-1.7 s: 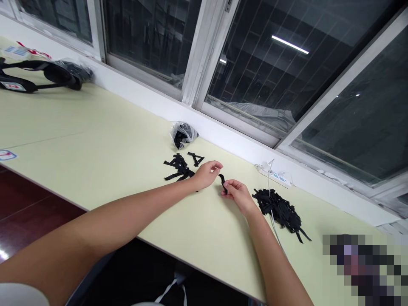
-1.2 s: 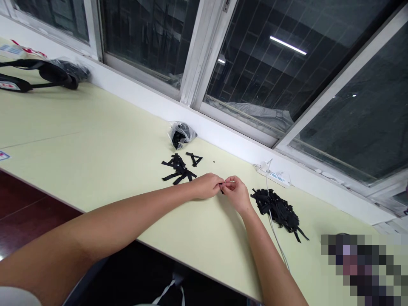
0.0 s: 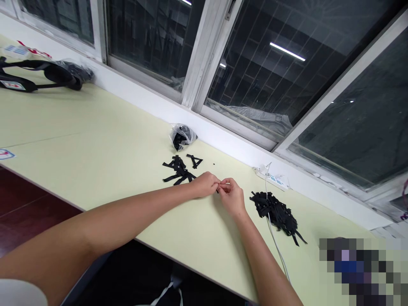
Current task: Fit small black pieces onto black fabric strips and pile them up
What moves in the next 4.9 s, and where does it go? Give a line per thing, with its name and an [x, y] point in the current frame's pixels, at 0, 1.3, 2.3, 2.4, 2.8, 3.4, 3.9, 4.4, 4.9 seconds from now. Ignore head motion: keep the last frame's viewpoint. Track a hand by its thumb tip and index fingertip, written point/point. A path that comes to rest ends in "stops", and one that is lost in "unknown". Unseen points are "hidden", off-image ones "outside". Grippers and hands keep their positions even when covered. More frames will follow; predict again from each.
small black ring piece: hidden [217, 189] [217, 189] [217, 189] [217, 189] [217, 189] [217, 190] [234, 182] [223, 185]
left hand: [215, 186]/[215, 193] [218, 183]/[221, 181] [222, 186]/[224, 181] [221, 184]/[225, 180] [221, 183]/[223, 182] [220, 180]/[221, 182] [220, 175]/[221, 178] [219, 179]/[220, 182] [220, 186]/[222, 190]
right hand: [219, 188]/[221, 185] [227, 186]/[226, 180] [223, 184]/[225, 180] [223, 184]/[225, 180] [224, 184]/[225, 180] [224, 183]/[226, 180] [220, 190]/[216, 190] [236, 182]/[233, 184] [223, 182]/[222, 185]

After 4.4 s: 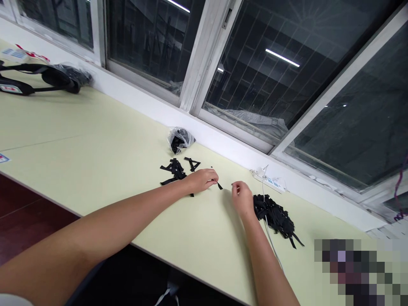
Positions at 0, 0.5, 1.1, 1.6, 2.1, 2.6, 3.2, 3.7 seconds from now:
black fabric strip: [219, 185] [217, 186] [216, 186] [217, 186] [218, 186] [223, 183] [274, 194] hidden
small black ring piece: [232, 184] [221, 187] hidden hidden hidden hidden hidden hidden
left hand: [217, 182]/[217, 185] [218, 189]/[220, 192] [215, 187]/[217, 189] [216, 187]/[217, 188] [216, 188]/[216, 188] [215, 179]/[217, 178] [188, 178]/[193, 176] [190, 189]/[192, 188]
right hand: [234, 184]/[231, 186] [221, 185]/[220, 188] [217, 189]/[217, 188] [217, 188]/[216, 187] [217, 188]/[216, 186] [225, 184]/[225, 186] [277, 198]/[281, 199] [242, 186]/[243, 182]

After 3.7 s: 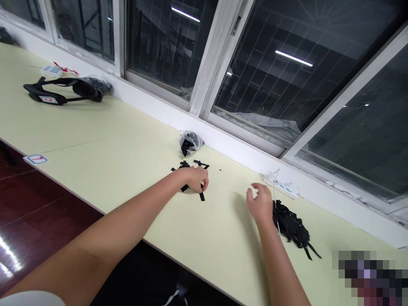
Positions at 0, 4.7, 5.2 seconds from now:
black fabric strip: [201, 194] [224, 193] [222, 191]
left hand: [200, 191]/[202, 190] [224, 194]/[221, 200] [223, 192]/[220, 198]

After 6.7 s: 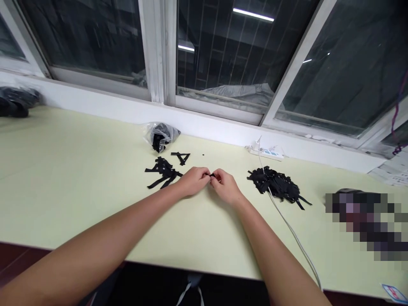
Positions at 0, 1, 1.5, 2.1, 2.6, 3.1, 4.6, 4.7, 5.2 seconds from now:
black fabric strip: [211, 175] [212, 175] [211, 178] [208, 173] [210, 172] [209, 172] [222, 169] stops

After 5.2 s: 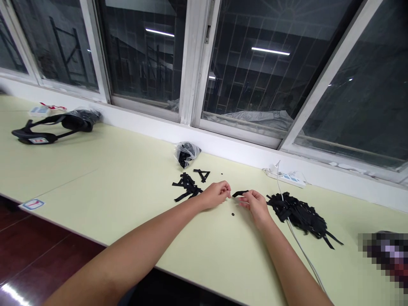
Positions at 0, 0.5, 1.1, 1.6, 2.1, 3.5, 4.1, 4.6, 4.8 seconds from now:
black fabric strip: [240, 193] [238, 192] [241, 192] [240, 192] [238, 191] [231, 185] [237, 194] stops
small black ring piece: [233, 214] [233, 214] [233, 214] [233, 214] [233, 214] [234, 212] [238, 193] hidden hidden
left hand: [229, 194]/[231, 193] [233, 190]/[235, 193] [236, 194]/[238, 192] [235, 195]/[236, 196] [234, 194]/[233, 191] [229, 184]/[232, 186] [235, 194]/[237, 196] stops
right hand: [242, 194]/[246, 198] [247, 193]/[247, 194] [244, 192]/[248, 195] [238, 193]/[244, 195] [238, 194]/[241, 196] [236, 210]/[236, 211] [238, 192]/[242, 192] [237, 194]/[240, 193] [234, 199]/[239, 193]

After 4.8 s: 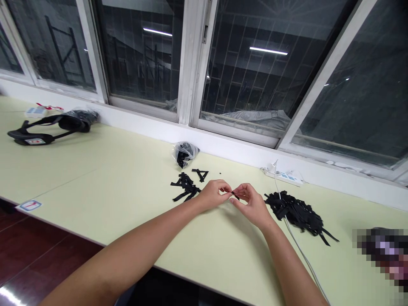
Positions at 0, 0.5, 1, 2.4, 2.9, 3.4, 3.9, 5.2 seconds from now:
black fabric strip: [233, 194] [237, 196] [285, 192] hidden hidden hidden hidden hidden
black fabric strip: [205, 175] [205, 175] [206, 174] [220, 179] [241, 189] [232, 191] [228, 195] [231, 195]
left hand: [231, 195]/[233, 196] [230, 199]/[231, 199] [205, 172]/[206, 171] [217, 181]/[219, 180] [229, 189]/[232, 184] [232, 196]/[238, 193] [227, 196]/[235, 197] [220, 185]/[225, 182]
right hand: [232, 198]/[237, 192] [233, 197]/[237, 195] [291, 196]/[292, 194] [245, 187]/[249, 180] [240, 188]/[241, 189] [231, 191]/[233, 193] [229, 195]/[227, 196] [237, 193]/[237, 195]

